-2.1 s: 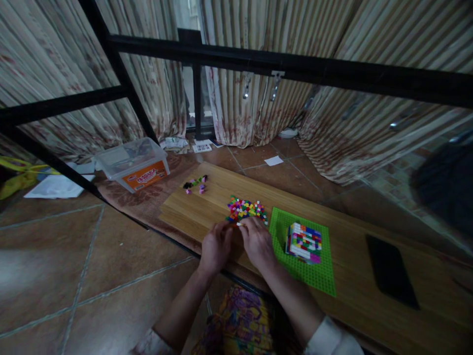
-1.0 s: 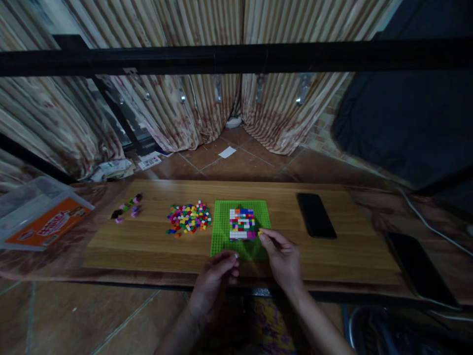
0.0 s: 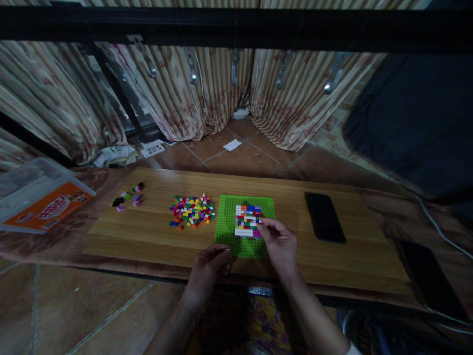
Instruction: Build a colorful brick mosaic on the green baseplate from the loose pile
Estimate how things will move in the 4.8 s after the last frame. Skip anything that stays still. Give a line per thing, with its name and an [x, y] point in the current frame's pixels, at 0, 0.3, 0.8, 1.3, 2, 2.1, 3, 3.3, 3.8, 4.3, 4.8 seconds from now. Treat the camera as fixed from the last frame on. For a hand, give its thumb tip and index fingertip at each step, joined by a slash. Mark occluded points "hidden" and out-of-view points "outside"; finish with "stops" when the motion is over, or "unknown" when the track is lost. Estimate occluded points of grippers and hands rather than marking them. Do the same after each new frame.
small white brick: [228, 249] [228, 249] [242, 250] [260, 251] [268, 232] [267, 226] [261, 223] [260, 223] [260, 224] hidden hidden
left hand: [233, 250]/[229, 251] [233, 250]/[230, 251] [245, 250]/[244, 249] [259, 244]/[258, 259] [252, 239]/[256, 248] [244, 238]/[246, 241] [228, 233]/[229, 234] [227, 233]/[228, 234] [221, 233]/[223, 234] [178, 237]/[175, 226] [187, 234]/[176, 217]
right hand: [260, 225]/[260, 222] [259, 223]/[262, 222] [265, 229]/[263, 229] [263, 256]/[259, 247] [270, 237]/[267, 234] [268, 230]/[266, 228] [261, 225]/[262, 221] [261, 224]/[262, 222] [262, 224]/[263, 223] [222, 253]/[218, 247] [201, 226]/[199, 213]

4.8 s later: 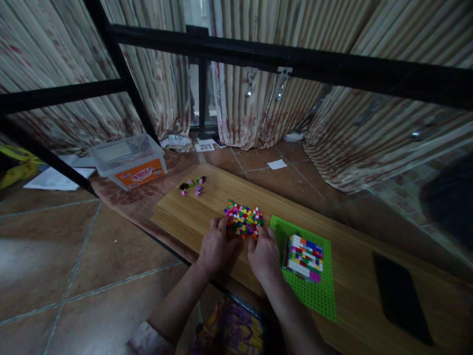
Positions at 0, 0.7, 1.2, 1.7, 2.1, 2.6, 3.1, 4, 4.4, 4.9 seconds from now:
small orange brick: hidden hidden hidden hidden hidden [237, 242] [264, 260] [317, 295] [309, 262] [298, 256]
small blue brick: hidden hidden hidden hidden hidden [233, 243] [290, 311] [291, 301] hidden hidden
left hand: [236, 239]/[231, 218] [225, 241]/[225, 221] [224, 240]/[224, 221] [224, 239]/[216, 215] [224, 238]/[216, 216] [232, 250]/[233, 241] [295, 318]/[297, 318] [296, 296]/[292, 297] [292, 278]/[288, 277] [285, 265]/[286, 260]
right hand: [253, 237]/[253, 224] [253, 216]/[252, 206] [243, 223]/[237, 217] [223, 223]/[224, 219] [223, 223]/[222, 220] [239, 245]/[238, 245] [298, 312]/[291, 311] [322, 301]/[315, 292] [317, 271]/[306, 266] [302, 261]/[294, 255]

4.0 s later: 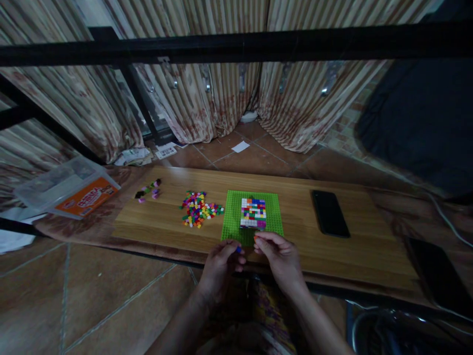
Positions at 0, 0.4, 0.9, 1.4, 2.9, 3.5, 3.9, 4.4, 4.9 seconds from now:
small orange brick: [256, 237] [247, 216] [243, 215] [250, 218] hidden [252, 219] [246, 216] stops
small blue brick: [239, 249] hidden hidden hidden hidden hidden hidden hidden [230, 236]
left hand: [240, 244]/[241, 247] [237, 233]/[238, 234] [237, 226]/[239, 223] [236, 225]/[239, 218] [242, 230]/[245, 217] [237, 231]/[238, 221] stops
right hand: [257, 240]/[256, 236] [253, 219]/[246, 220] [247, 218]/[242, 217] [253, 222]/[250, 220] [250, 225]/[243, 219] [256, 220]/[255, 218] [252, 218]/[245, 215] [249, 219]/[244, 215] [252, 222]/[246, 215]

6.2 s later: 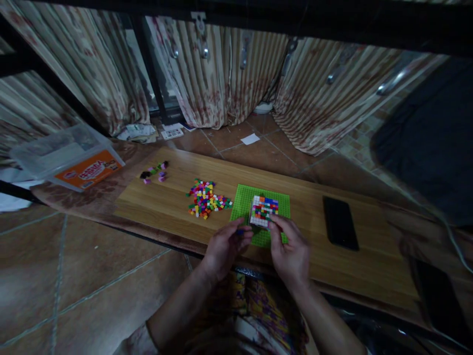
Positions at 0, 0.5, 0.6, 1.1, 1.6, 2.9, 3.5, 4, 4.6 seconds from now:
small blue brick: [239, 233] [251, 242] [253, 242] [262, 217] hidden hidden hidden hidden hidden
left hand: [239, 225]/[245, 221] [243, 229]/[257, 227] [249, 232]/[257, 228] [250, 228]/[247, 215] [249, 232]/[260, 215] [199, 228]/[197, 213] [200, 223]/[196, 211] [229, 250]/[229, 261] [241, 239]/[237, 248]
right hand: [270, 228]/[265, 218] [256, 246]/[250, 239] [260, 245]/[253, 240] [267, 219]/[264, 219] [265, 217]/[272, 208] [235, 240]/[229, 233] [215, 215]/[212, 216] [231, 258]/[226, 259] [281, 237]/[279, 232]

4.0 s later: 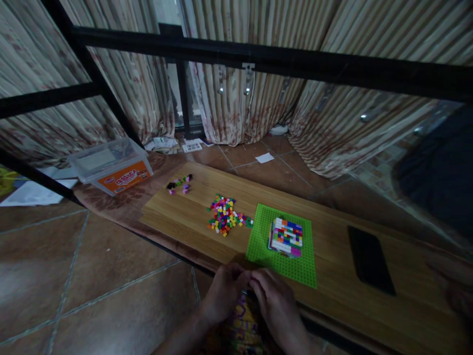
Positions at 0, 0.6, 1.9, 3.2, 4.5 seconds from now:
small red brick: hidden [310, 259] [294, 238] hidden hidden
small pale pink brick: hidden hidden hidden [306, 248] [294, 242]
left hand: [252, 272]/[250, 285] [267, 263]/[261, 271] [266, 264]/[261, 269] [285, 253]/[279, 254] [278, 236]/[274, 231]
right hand: [253, 281]/[247, 282] [310, 266]/[306, 259] [293, 241]/[296, 240] [309, 254]/[304, 249] [299, 242]/[299, 248]

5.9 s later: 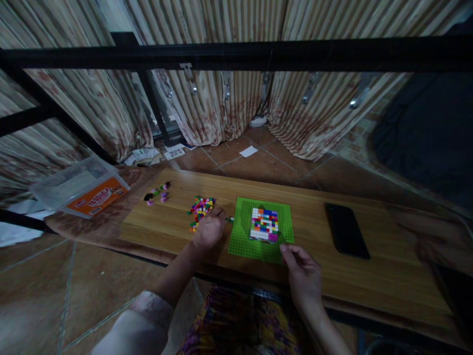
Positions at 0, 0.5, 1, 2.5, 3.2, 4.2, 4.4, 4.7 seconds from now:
small dark green brick: hidden [233, 226] [262, 248] [278, 227] [275, 226] [274, 255] stops
right hand: [283, 248]/[283, 252] [269, 249]/[267, 248] [268, 257]/[263, 249] [280, 233]/[280, 227] [274, 228]/[277, 224] [279, 260]/[270, 251] [280, 260]/[271, 251] [282, 260]/[274, 255]

